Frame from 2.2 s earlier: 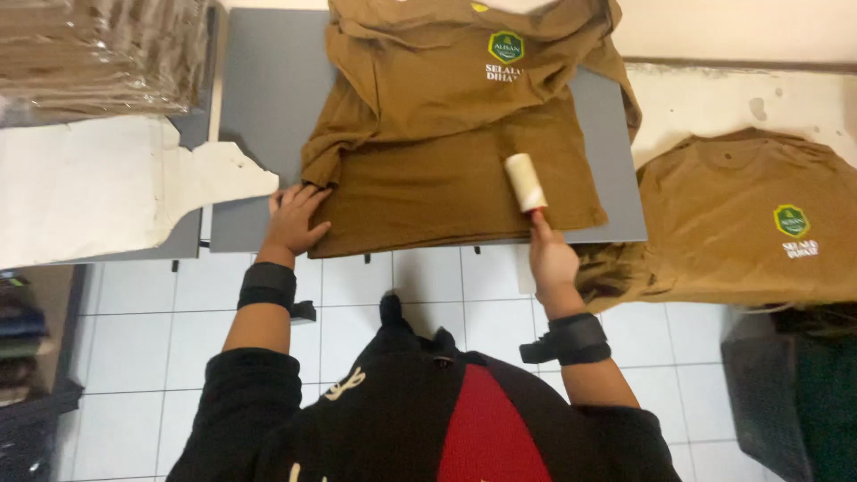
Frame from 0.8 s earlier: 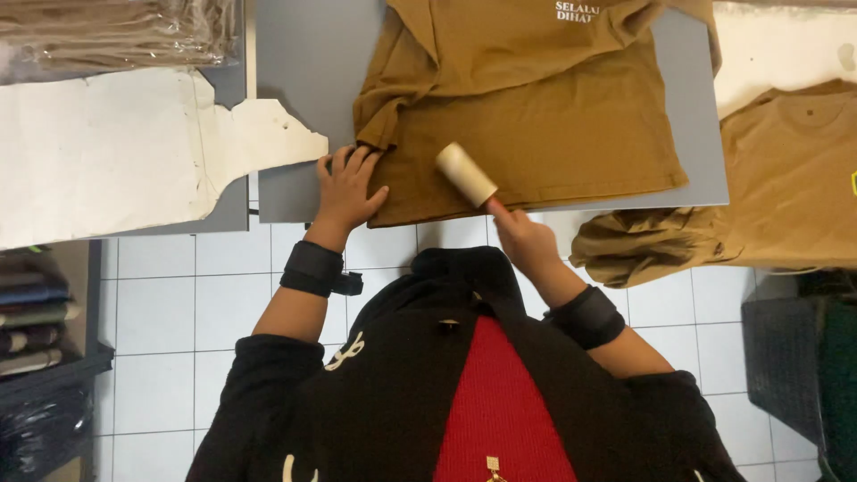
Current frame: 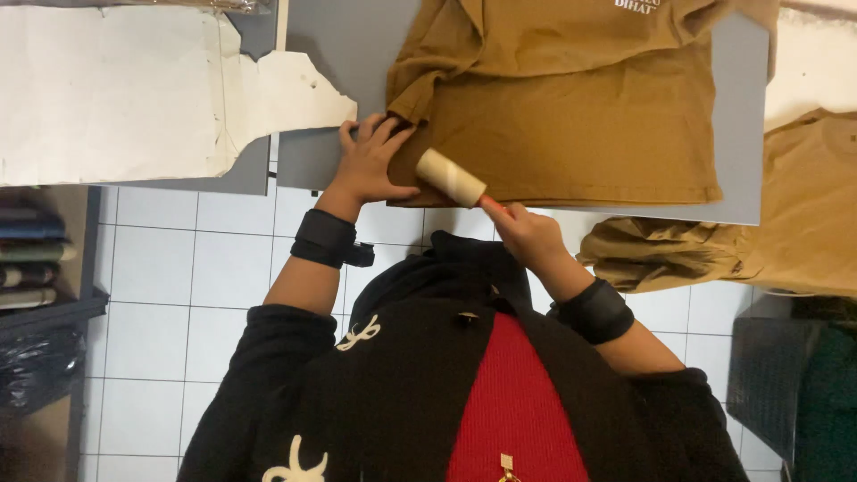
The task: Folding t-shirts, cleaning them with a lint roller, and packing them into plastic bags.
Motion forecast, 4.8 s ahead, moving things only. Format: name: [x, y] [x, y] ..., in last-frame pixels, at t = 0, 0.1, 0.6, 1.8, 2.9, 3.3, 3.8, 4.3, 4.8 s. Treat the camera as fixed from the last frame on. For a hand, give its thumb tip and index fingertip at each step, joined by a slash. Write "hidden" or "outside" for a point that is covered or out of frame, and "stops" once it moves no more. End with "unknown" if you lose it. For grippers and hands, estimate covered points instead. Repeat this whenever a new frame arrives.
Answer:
lint roller with red handle: [462, 186] [497, 155] [466, 179] [704, 140] [735, 152] [757, 145] [570, 155] [492, 156] [494, 154]
right hand: [503, 217]/[487, 200] [522, 199]/[515, 178] [503, 212]/[490, 193] [672, 182]/[694, 161] [698, 188]/[730, 177] [723, 182]/[754, 169] [593, 195]/[593, 185] [514, 195]/[511, 180] [516, 197]/[514, 180]

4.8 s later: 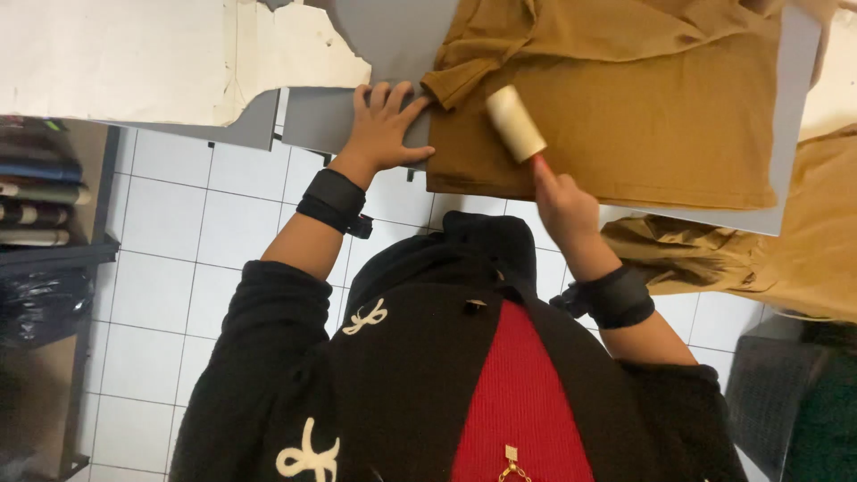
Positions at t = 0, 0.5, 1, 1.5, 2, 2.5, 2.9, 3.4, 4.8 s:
lint roller with red handle: [524, 135] [577, 109] [692, 126] [686, 126] [674, 133] [646, 182] [541, 140] [602, 125] [744, 187]
brown long-sleeved t-shirt: [611, 78] [611, 78] [611, 78] [629, 63] [610, 88] stops
left hand: [430, 153]/[424, 103] [431, 151]/[427, 99] [433, 150]/[427, 78] [366, 41]/[363, 40] [389, 122]/[386, 80] [427, 175]/[430, 105] [428, 167]/[417, 101] [434, 177]/[418, 94] [432, 159]/[435, 129]
right hand: [540, 183]/[541, 165] [575, 163]/[585, 143] [656, 171]/[682, 150] [658, 170]/[681, 165] [633, 175]/[671, 171] [624, 225]/[639, 217] [554, 190]/[556, 173] [587, 176]/[600, 159] [698, 224]/[730, 221]

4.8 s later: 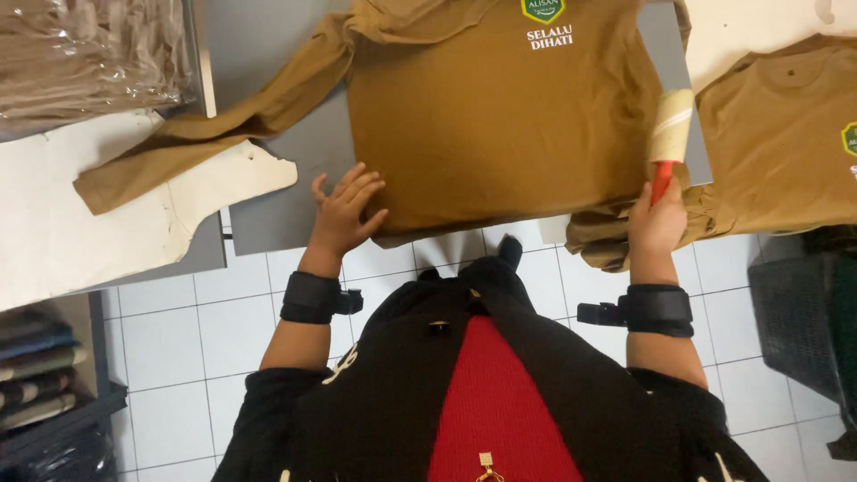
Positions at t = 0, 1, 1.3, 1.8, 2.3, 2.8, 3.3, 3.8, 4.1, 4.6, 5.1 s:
lint roller with red handle: [668, 141] [597, 153] [697, 112] [616, 140] [538, 183] [577, 117] [540, 120] [459, 212] [538, 75] [540, 114] [578, 135]
left hand: [385, 212]/[379, 185] [391, 217]/[373, 163] [394, 214]/[378, 159] [392, 226]/[376, 171] [393, 222]/[376, 170] [408, 209]/[383, 157] [415, 206]/[387, 152] [411, 214]/[388, 159] [411, 218]/[390, 162] [405, 215]/[384, 156] [398, 214]/[378, 155]
right hand: [644, 186]/[670, 174] [630, 189]/[620, 166] [679, 163]/[686, 139] [634, 182]/[630, 165] [577, 210]/[564, 199] [580, 167]/[580, 146] [553, 167]/[544, 148] [520, 214]/[486, 206] [547, 130]/[540, 107] [572, 152]/[563, 131] [611, 161]/[608, 144]

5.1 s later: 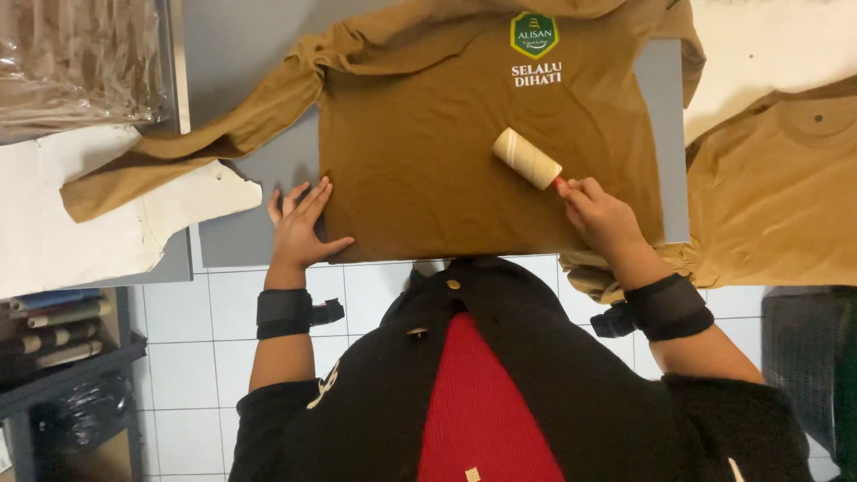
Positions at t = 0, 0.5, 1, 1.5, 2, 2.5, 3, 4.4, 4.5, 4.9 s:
lint roller with red handle: [538, 167] [600, 146] [639, 169] [633, 190] [609, 200] [536, 200] [437, 235] outside outside outside
left hand: [352, 244]/[329, 185] [348, 241]/[328, 182] [345, 242]/[327, 183] [346, 241]/[326, 184] [349, 238]/[326, 181] [351, 225]/[324, 169] [351, 227]/[325, 171] [360, 215]/[344, 167] [365, 214]/[347, 167] [368, 193]/[362, 167]
right hand: [572, 196]/[569, 180] [607, 194]/[611, 175] [632, 212]/[639, 197] [633, 231]/[637, 223] [601, 245]/[606, 233] [556, 247]/[557, 238] [487, 256]/[484, 250] [822, 93]/[836, 78] [840, 77]/[856, 59] [833, 0]/outside

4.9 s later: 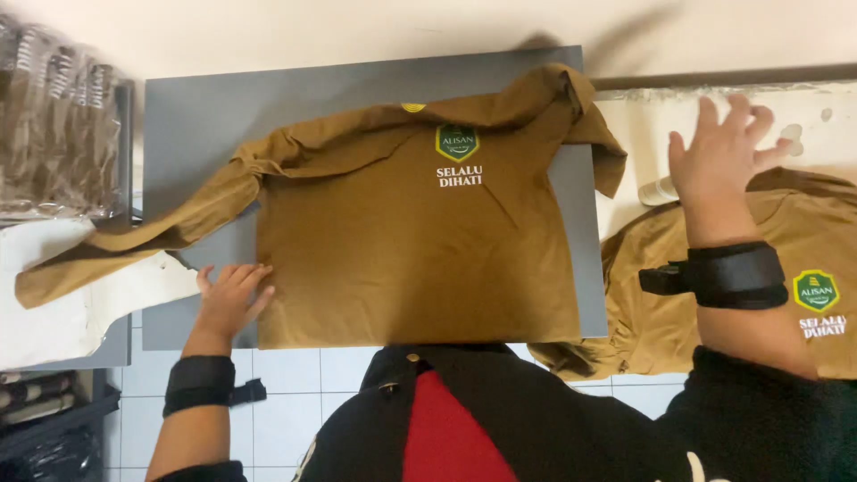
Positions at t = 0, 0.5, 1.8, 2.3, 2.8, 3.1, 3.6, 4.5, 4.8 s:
brown long-sleeved t-shirt: [412, 228] [419, 222] hidden hidden [363, 179] [366, 174] [374, 168] [402, 194] [395, 182]
left hand: [270, 290]/[265, 265] [300, 181]/[299, 143] unknown
right hand: [672, 141]/[699, 112] [529, 108]/[538, 104] unknown

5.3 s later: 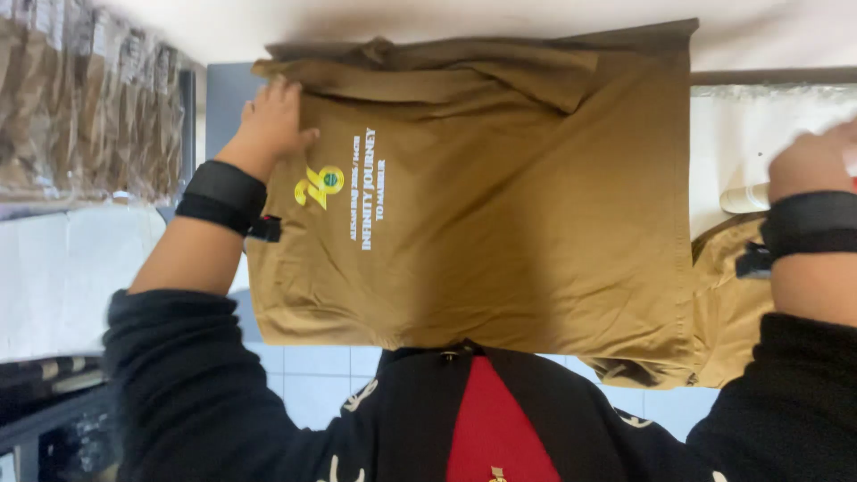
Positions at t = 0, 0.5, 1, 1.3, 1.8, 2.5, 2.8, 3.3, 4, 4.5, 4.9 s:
lint roller with red handle: [693, 258] [748, 232] [624, 293] [326, 355] [336, 348] [437, 320] [483, 312] [646, 297] [633, 331] [581, 326] [543, 316]
left hand: [310, 135]/[280, 78] [286, 267]/[268, 221] [292, 295]/[265, 255] [302, 311]/[268, 254] [296, 307]/[260, 246] [299, 306]/[261, 246] [295, 306]/[265, 255] [291, 307]/[269, 266] [291, 310]/[270, 271] stops

